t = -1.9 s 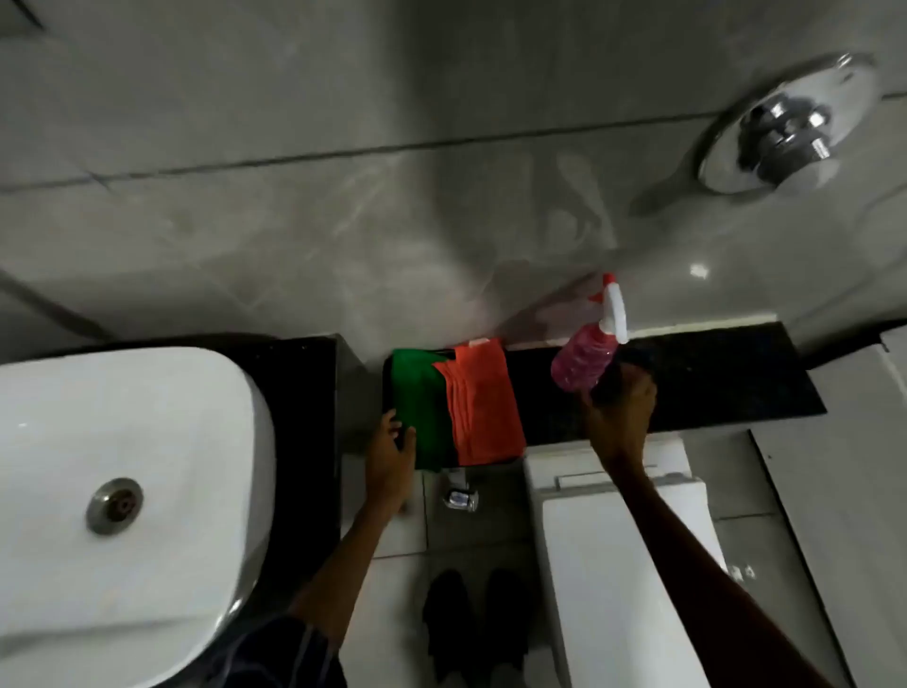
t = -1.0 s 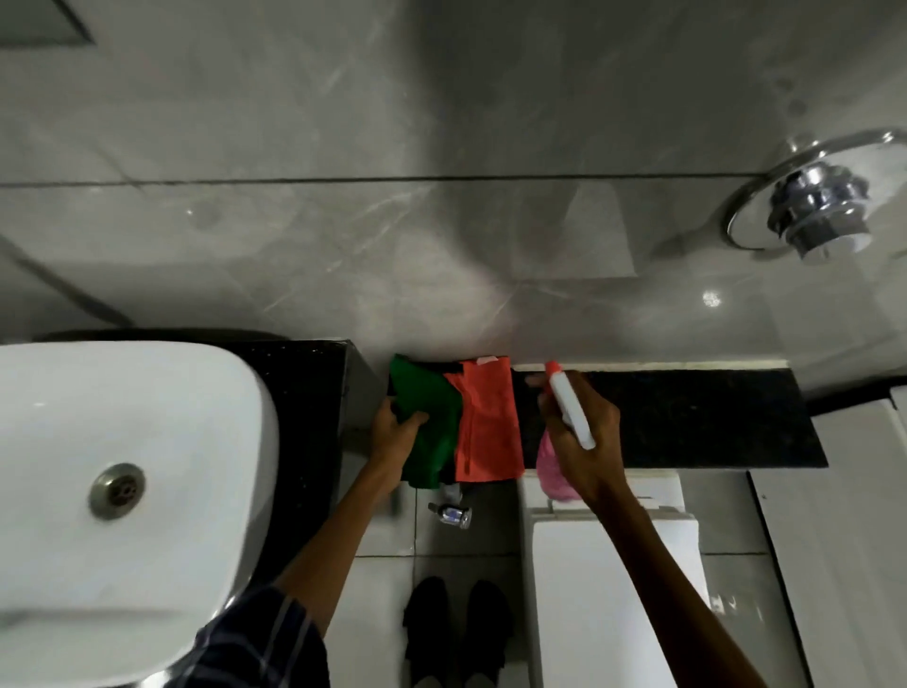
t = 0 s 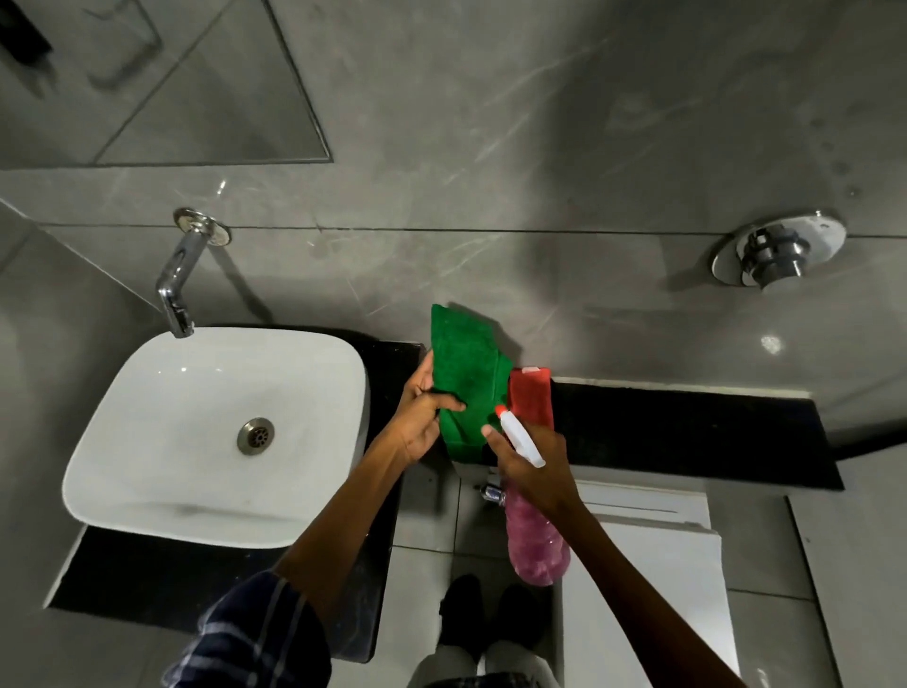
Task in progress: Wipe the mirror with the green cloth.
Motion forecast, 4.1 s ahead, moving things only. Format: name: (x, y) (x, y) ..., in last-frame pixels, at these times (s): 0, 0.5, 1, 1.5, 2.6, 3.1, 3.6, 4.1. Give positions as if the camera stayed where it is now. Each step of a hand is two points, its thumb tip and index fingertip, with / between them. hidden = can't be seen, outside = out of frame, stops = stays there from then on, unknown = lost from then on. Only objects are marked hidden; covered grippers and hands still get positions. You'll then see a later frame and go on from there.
green cloth: (469, 380) (503, 409) (503, 415) (337, 299) outside hidden hidden hidden
pink spray bottle: (533, 512) (610, 430) (615, 393) stops
left hand: (463, 417)/(462, 352) (495, 437)/(493, 376) (494, 441)/(492, 377) (323, 288)/(329, 242) outside outside outside outside
right hand: (488, 432)/(496, 439) (604, 396)/(611, 395) (598, 423)/(612, 428) (326, 252)/(303, 249) outside unknown

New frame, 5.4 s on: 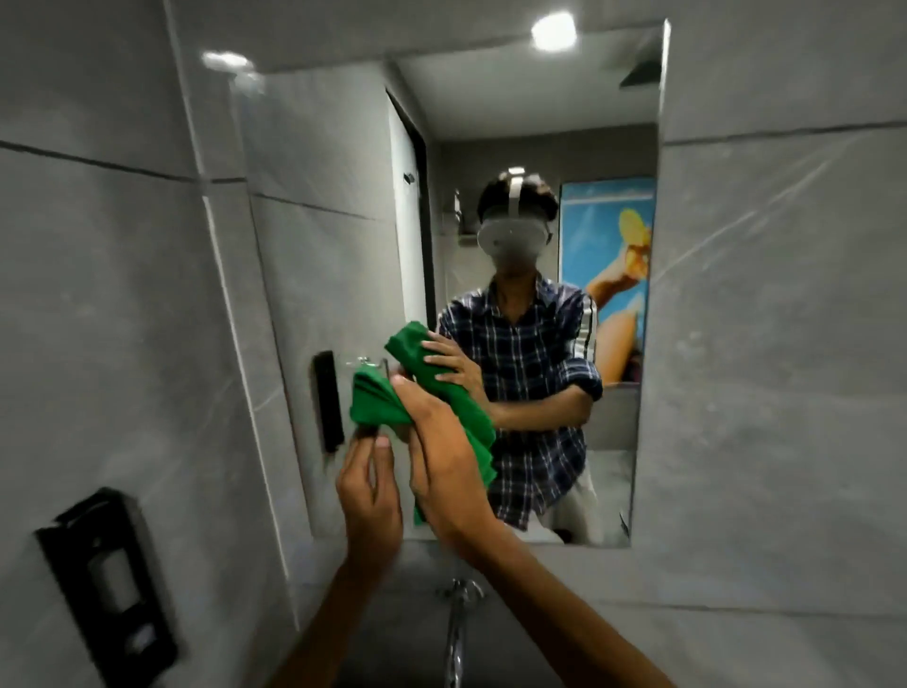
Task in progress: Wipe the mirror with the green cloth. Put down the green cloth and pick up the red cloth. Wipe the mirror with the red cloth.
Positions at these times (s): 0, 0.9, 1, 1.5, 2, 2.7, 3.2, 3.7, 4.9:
green cloth: (411, 416) outside outside outside stops
red cloth: outside outside outside outside outside (614, 350) (575, 338) (392, 345) (645, 158)
left hand: (390, 446)/(408, 438) outside outside outside outside (586, 368)/(579, 336) (353, 378)/(323, 331) (333, 372)/(298, 330) (339, 379)/(304, 337)
right hand: (418, 427)/(411, 391) outside outside outside outside (626, 354)/(632, 310) (542, 320)/(608, 286) (363, 365)/(367, 309) (617, 166)/(682, 100)

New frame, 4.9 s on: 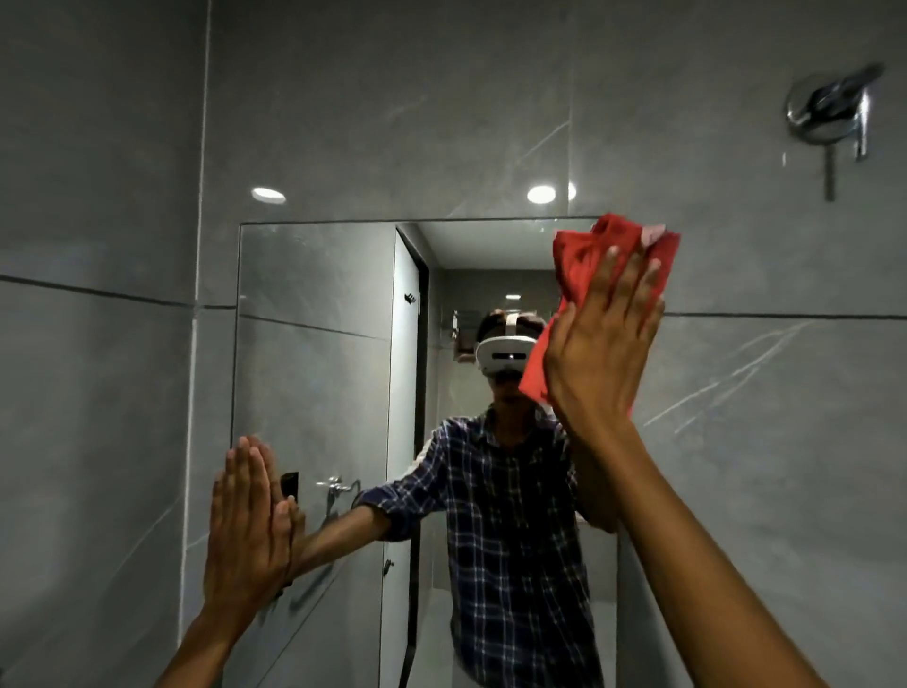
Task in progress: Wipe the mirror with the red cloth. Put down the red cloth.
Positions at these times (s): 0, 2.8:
red cloth: (598, 305) outside
left hand: (280, 500)/(252, 449) outside
right hand: (572, 310)/(627, 261) outside

